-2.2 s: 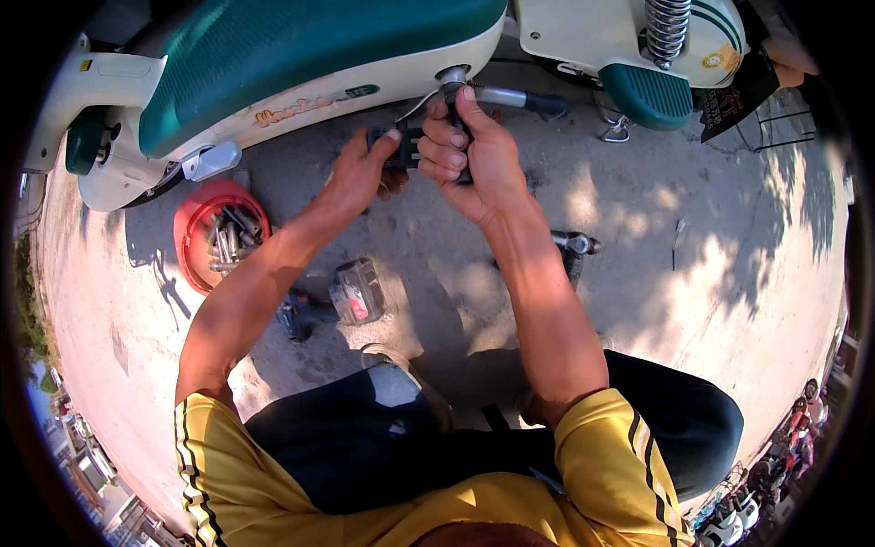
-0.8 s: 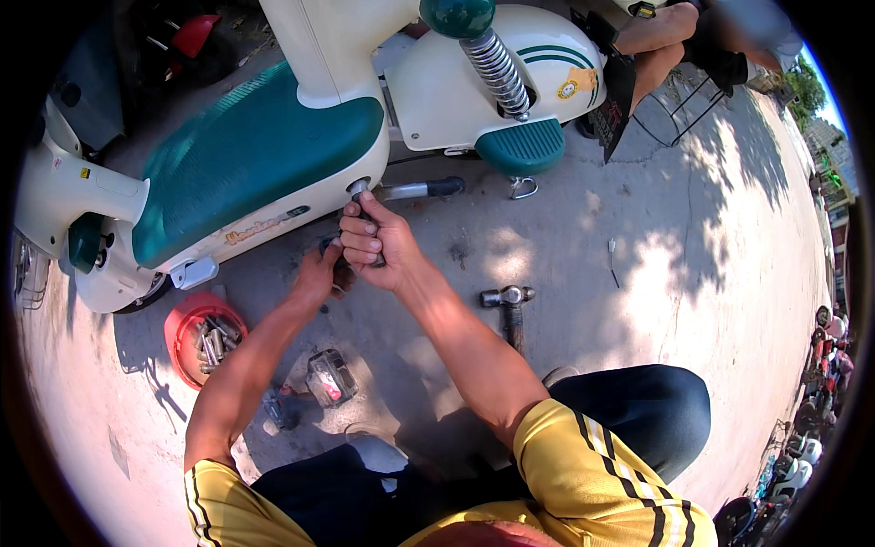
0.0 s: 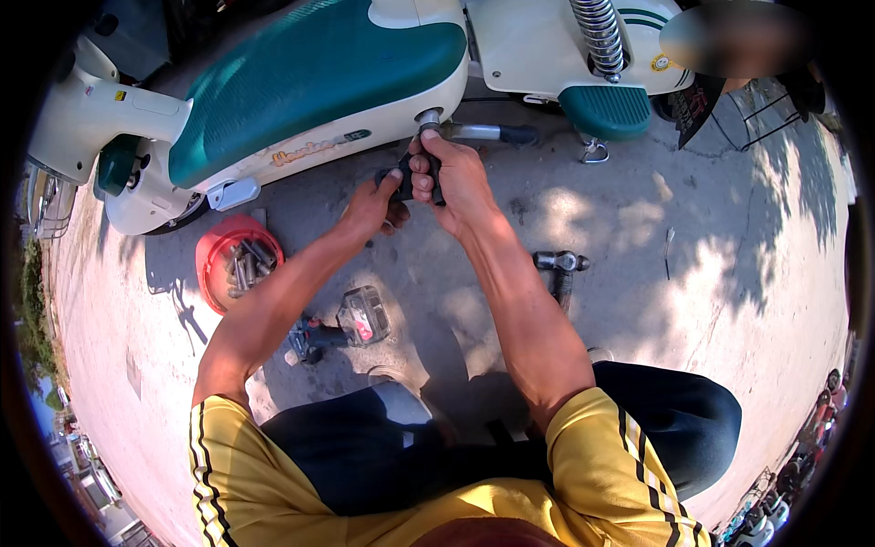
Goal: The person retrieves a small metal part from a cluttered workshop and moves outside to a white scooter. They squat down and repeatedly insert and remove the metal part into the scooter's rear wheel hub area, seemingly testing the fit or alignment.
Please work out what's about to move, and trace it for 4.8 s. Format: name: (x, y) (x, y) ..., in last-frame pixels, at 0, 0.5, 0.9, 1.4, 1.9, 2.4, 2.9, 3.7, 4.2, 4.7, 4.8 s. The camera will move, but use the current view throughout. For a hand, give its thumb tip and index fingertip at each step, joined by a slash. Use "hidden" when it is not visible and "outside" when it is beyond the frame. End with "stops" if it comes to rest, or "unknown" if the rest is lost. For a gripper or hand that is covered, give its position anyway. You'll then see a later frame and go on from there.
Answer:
dark cylindrical metal part: (433, 167) (443, 164) (440, 165) (438, 169) (435, 167) (439, 166) (438, 166) (671, 152) (669, 136) (637, 116) (637, 118)
left hand: (398, 171)/(403, 198) (399, 169)/(406, 199) (398, 170)/(403, 195) (398, 169)/(404, 196) (399, 169)/(404, 197) (398, 169)/(404, 196) (393, 170)/(399, 193) (385, 171)/(395, 190) stops
right hand: (429, 133)/(415, 150) (442, 129)/(419, 145) (443, 129)/(419, 142) (432, 130)/(421, 144) (436, 130)/(418, 148) (441, 130)/(421, 147) (432, 129)/(425, 152) (666, 132)/(668, 122) (655, 128)/(672, 107) (630, 123)/(642, 95) (632, 124)/(644, 95)

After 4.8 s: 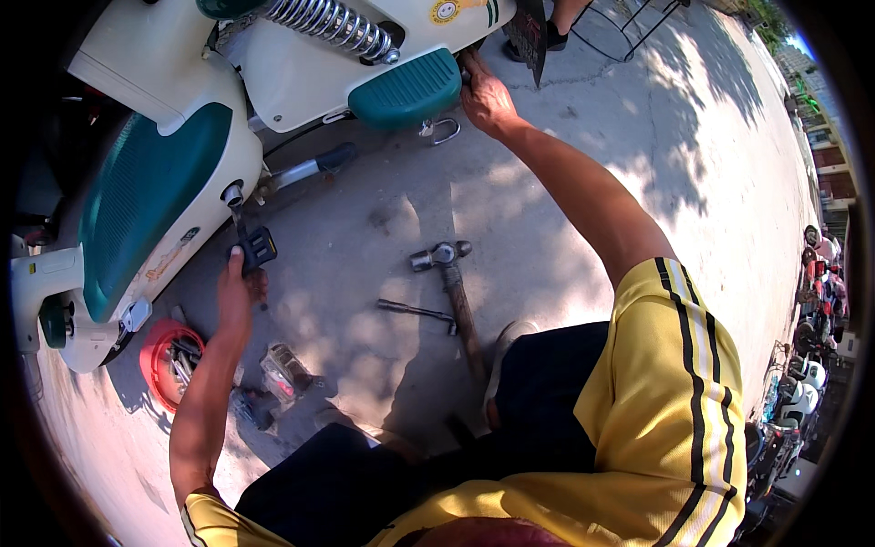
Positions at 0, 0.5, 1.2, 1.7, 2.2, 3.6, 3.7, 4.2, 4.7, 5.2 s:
dark cylindrical metal part: (465, 75) (505, 102) (506, 116) (491, 129) (492, 120) (575, 256) (488, 256) (490, 240) (518, 240) (512, 237)
left hand: (233, 249)/(256, 262) (240, 249)/(247, 261) (121, 344)/(102, 354) (144, 326)/(129, 323) (218, 311)/(192, 269) (474, 428)/(342, 420) (393, 427)/(281, 421) (351, 386)/(253, 417) (406, 421)/(288, 426) (434, 385)/(299, 384)
right hand: (460, 84)/(465, 49) (500, 106)/(489, 85) (502, 120)/(489, 105) (491, 134)/(479, 112) (481, 127)/(473, 111) (534, 233)/(492, 259) (452, 244)/(412, 271) (453, 217)/(406, 237) (481, 210)/(433, 226) (481, 206)/(437, 216)

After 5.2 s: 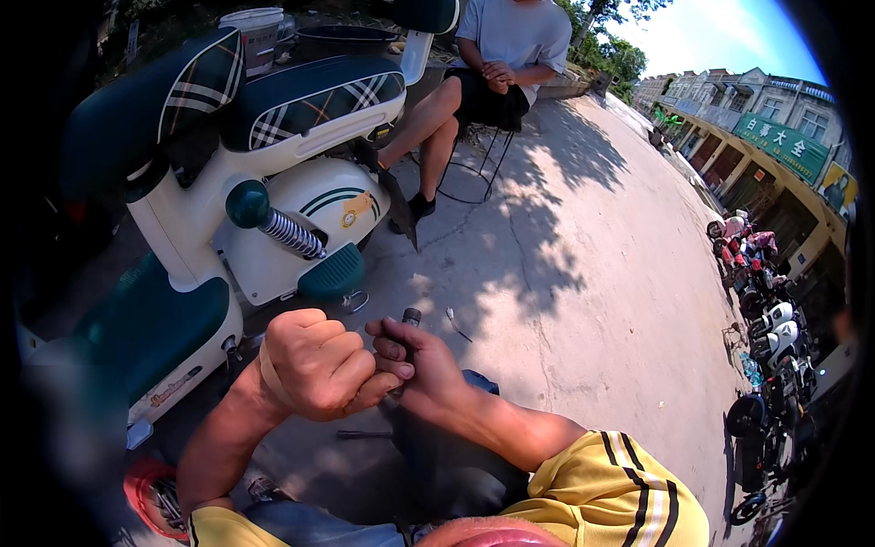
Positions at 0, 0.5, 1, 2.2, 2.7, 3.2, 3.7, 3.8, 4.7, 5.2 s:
dark cylindrical metal part: (407, 331) (410, 336) (389, 275) (349, 303) (364, 317) (333, 338) (404, 350) (412, 348) (423, 337) (418, 342)
left hand: (385, 369)/(336, 375) (379, 376)/(339, 380) (297, 344)/(288, 269) (252, 385)/(229, 322) (129, 479)/(97, 469) (142, 458)/(111, 430) unknown
right hand: (391, 321)/(373, 329) (393, 323)/(374, 332) (362, 282)/(355, 242) (332, 307)/(312, 286) (349, 316)/(324, 290) (320, 344)/(296, 325) (399, 330)/(374, 321) (412, 324)/(386, 317) (424, 315)/(403, 308) (422, 319)/(400, 311)

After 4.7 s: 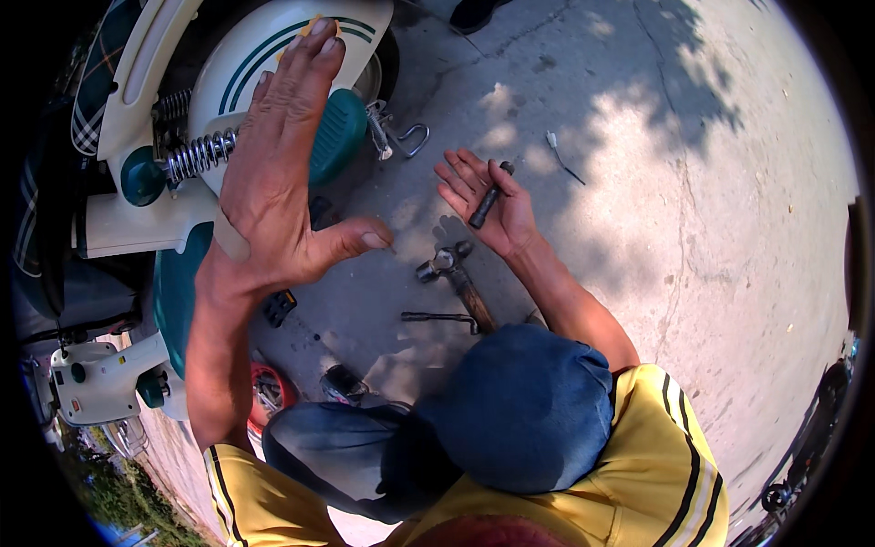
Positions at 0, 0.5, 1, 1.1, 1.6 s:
dark cylindrical metal part: (491, 194) (486, 200) (483, 199) (480, 199) (500, 271)
right hand: (490, 161)/(458, 151) (488, 166)/(456, 156) (485, 158)/(448, 147) (482, 158)/(445, 147) (477, 273)/(446, 262)

